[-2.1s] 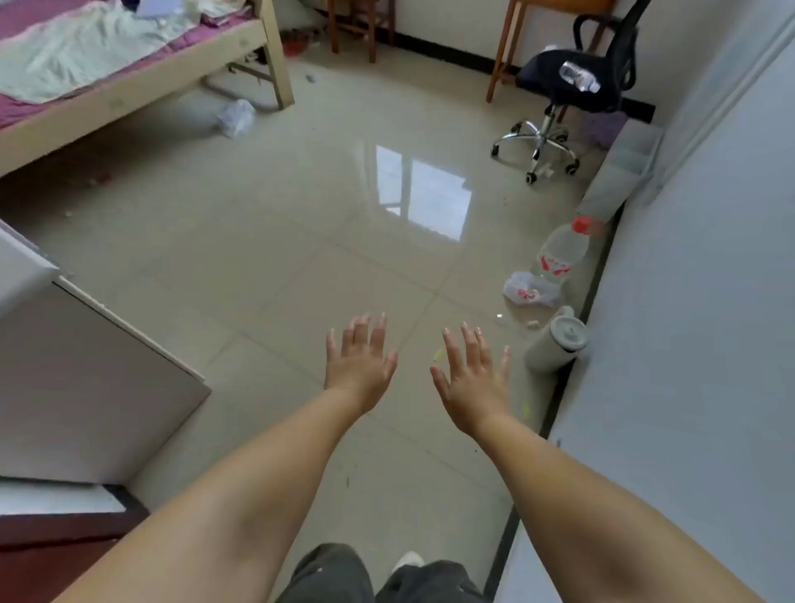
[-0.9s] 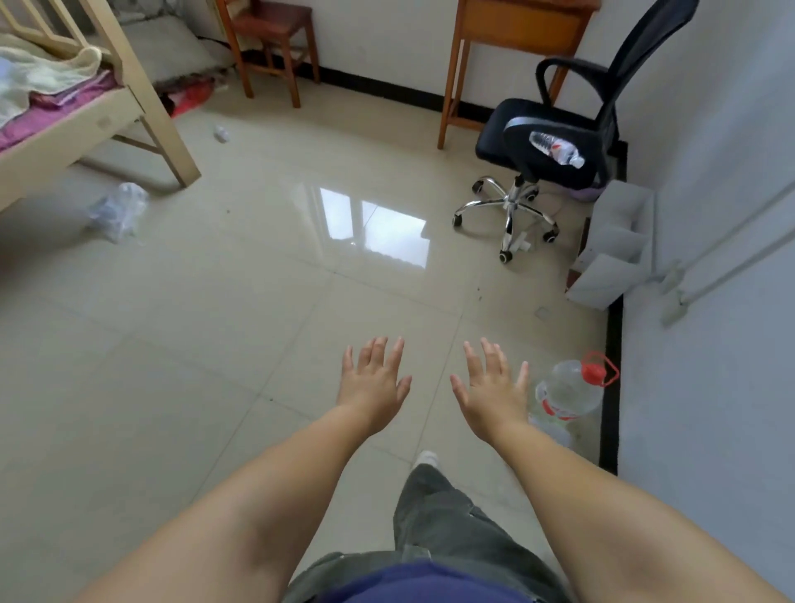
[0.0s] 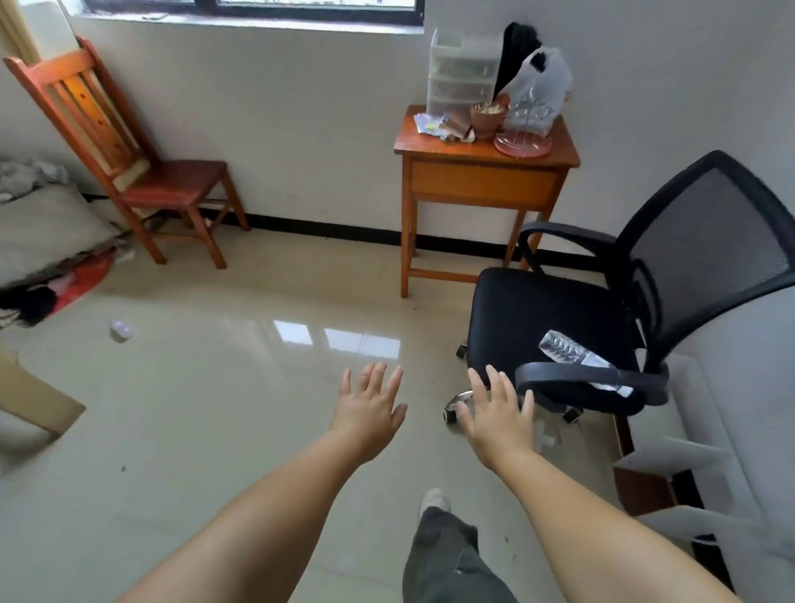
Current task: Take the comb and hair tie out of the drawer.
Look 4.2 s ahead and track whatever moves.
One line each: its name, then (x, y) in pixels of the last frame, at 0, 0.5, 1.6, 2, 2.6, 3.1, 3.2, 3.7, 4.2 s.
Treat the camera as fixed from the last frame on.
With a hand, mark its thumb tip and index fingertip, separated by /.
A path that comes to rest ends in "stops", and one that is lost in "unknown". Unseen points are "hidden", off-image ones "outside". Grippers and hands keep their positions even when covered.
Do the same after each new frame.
teal wide-tooth comb: hidden hidden hidden (454, 46) (454, 46) (455, 73) (455, 73) (457, 70) (457, 61)
beige scrunchie hair tie: hidden hidden hidden (436, 20) (436, 20) (446, 35) (447, 35) (447, 37) (435, 7)
translucent plastic drawer: (463, 67) (463, 67) (462, 65) (464, 79) (463, 91) stops
left hand: (402, 397)/(395, 360) (410, 208)/(402, 192) (436, 50)/(437, 53) (435, 47)/(439, 52) (443, 71)/(444, 73) (438, 82)/(441, 82) (437, 82)/(440, 82) (444, 88)/(445, 87) (437, 64)/(437, 62)
right hand: (462, 399)/(474, 366) (455, 206)/(462, 192) (459, 74)/(458, 66) (458, 93)/(457, 87) (470, 61)/(465, 63) (464, 86)/(469, 84) (464, 86)/(468, 83) (467, 81)/(470, 81) (468, 75)/(470, 77)

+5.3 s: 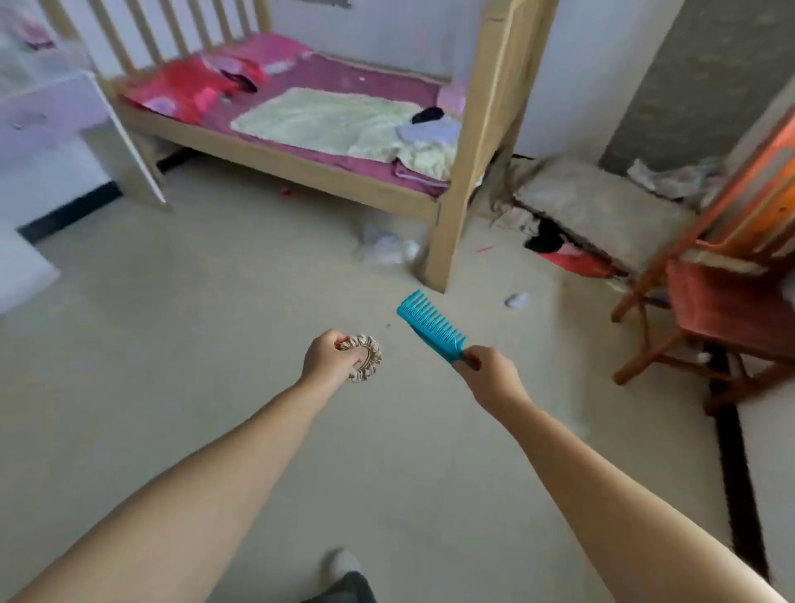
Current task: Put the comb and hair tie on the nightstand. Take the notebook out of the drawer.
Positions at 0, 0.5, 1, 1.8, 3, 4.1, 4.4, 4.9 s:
teal wide-tooth comb: (439, 332) (184, 238) (47, 154) outside outside outside hidden hidden
beige scrunchie hair tie: (361, 357) (119, 271) (2, 177) outside outside outside hidden hidden
left hand: (363, 354)/(355, 354) (127, 283)/(125, 277) (6, 190)/(3, 187) outside outside (6, 110)/(26, 105) (19, 145)/(44, 141) (25, 223)/(53, 221)
right hand: (455, 364)/(459, 367) (212, 257)/(223, 264) (78, 168)/(84, 175) (1, 85)/(4, 85) outside (15, 123)/(40, 124) outside/(17, 177) outside

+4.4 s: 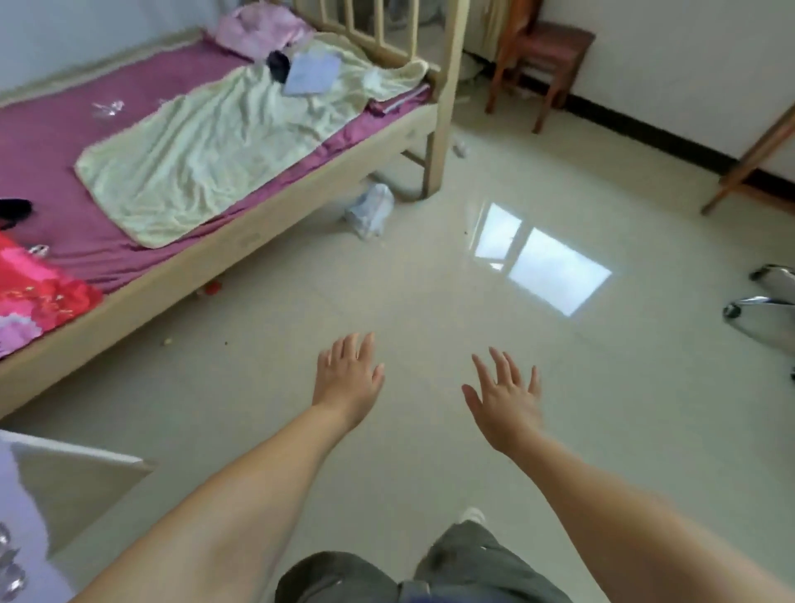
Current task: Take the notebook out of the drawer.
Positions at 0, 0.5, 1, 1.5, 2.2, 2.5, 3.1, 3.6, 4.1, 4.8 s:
left hand: (381, 363)/(367, 333) (650, 267)/(641, 243) outside outside outside outside outside outside outside outside
right hand: (467, 382)/(476, 350) (751, 307)/(767, 291) outside outside outside outside outside outside outside outside

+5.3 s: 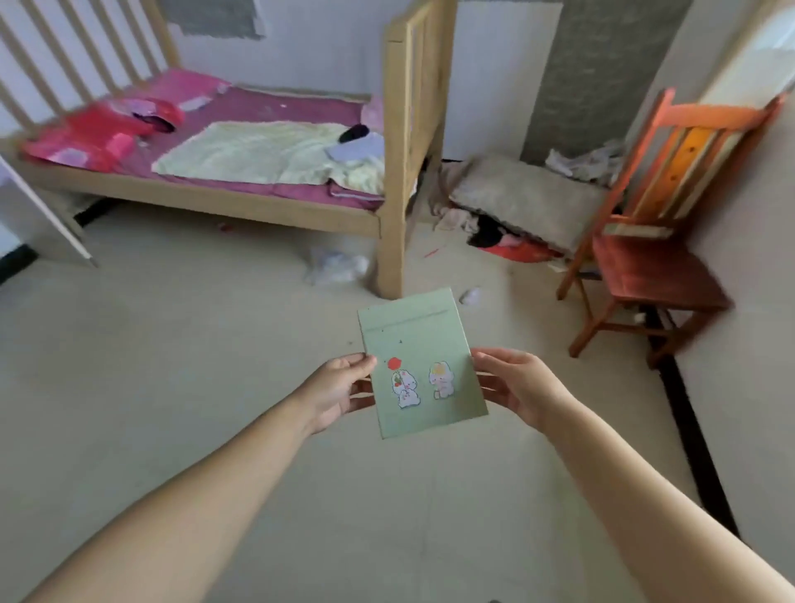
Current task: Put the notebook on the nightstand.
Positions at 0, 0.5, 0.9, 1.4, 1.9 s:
green cartoon notebook: (421, 362) (172, 318) outside outside outside
left hand: (377, 361)/(390, 363) (111, 321)/(127, 319) outside outside outside
right hand: (474, 357)/(461, 355) (195, 291)/(193, 296) (10, 265)/(11, 268) outside outside

